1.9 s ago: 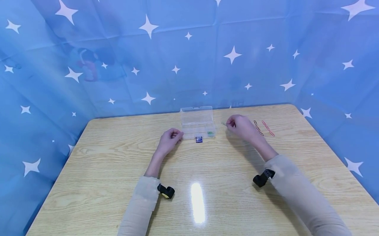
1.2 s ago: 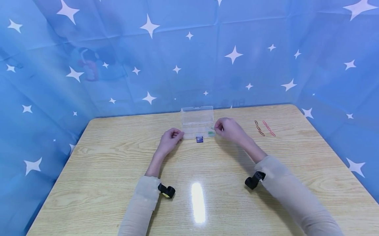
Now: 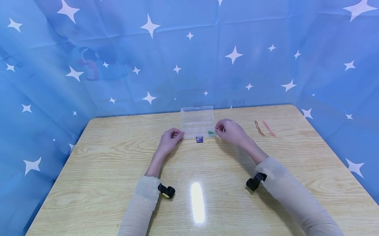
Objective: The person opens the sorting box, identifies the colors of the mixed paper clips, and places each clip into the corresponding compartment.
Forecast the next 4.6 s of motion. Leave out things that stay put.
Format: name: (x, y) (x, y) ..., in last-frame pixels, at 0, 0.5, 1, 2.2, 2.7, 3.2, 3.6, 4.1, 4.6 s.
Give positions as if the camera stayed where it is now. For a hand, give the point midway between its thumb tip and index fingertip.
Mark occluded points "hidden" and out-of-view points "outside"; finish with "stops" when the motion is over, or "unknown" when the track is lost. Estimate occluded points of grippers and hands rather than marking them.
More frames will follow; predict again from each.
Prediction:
red paper clip: (262, 134) (262, 134) (262, 134) (262, 134) (261, 134) (259, 134) (253, 132) (239, 128) (226, 128)
right hand: (221, 130) (228, 130) (240, 129) (266, 130) (268, 134) (267, 134) (261, 133) (247, 130) (233, 129)

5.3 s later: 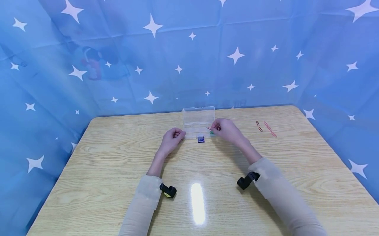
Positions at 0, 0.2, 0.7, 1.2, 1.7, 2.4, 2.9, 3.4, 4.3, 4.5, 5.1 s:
red paper clip: (210, 128) (206, 129) (204, 133) stops
right hand: (216, 130) (213, 130) (212, 131) (218, 129) (231, 127) (249, 124) (260, 124) (267, 127) (267, 131) stops

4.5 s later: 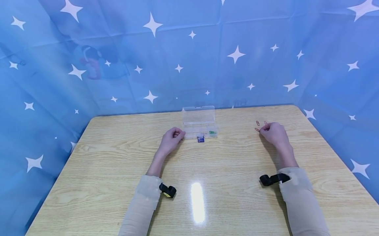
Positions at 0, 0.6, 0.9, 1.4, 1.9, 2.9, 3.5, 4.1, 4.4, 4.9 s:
red paper clip: (257, 130) (256, 130) (254, 130) (249, 129) (234, 128) (209, 128) (205, 132) stops
right hand: (267, 132) (264, 131) (262, 132) (257, 130) (242, 129) (216, 129) (212, 130) (217, 126) (225, 122) (237, 120)

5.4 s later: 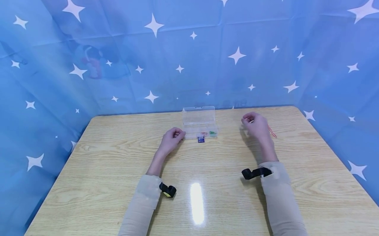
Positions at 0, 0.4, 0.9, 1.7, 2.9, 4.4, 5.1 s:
red paper clip: (258, 123) (258, 123) (258, 123) (255, 124) (236, 120) (207, 128) (205, 133)
right hand: (248, 118) (259, 120) (265, 123) (263, 126) (243, 121) (214, 129) (212, 131)

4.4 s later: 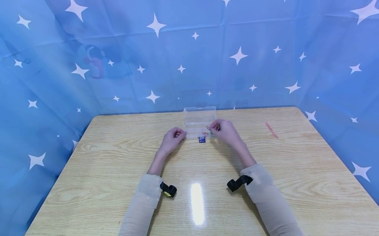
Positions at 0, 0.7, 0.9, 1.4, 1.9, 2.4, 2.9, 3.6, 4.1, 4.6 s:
right hand: (215, 129) (213, 131) (214, 131) (219, 127) (233, 125) (250, 123) (265, 123) (280, 130) (281, 135) (280, 135)

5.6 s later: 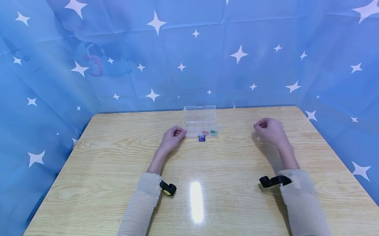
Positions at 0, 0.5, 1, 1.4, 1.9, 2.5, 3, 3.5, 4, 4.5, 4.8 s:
pink paper clip: (254, 127) (238, 124) (226, 123) (218, 123) (213, 126) stops
right hand: (261, 126) (244, 123) (231, 121) (223, 121) (219, 122) (220, 123) (229, 122) (239, 119) (252, 117) (268, 118) (276, 121)

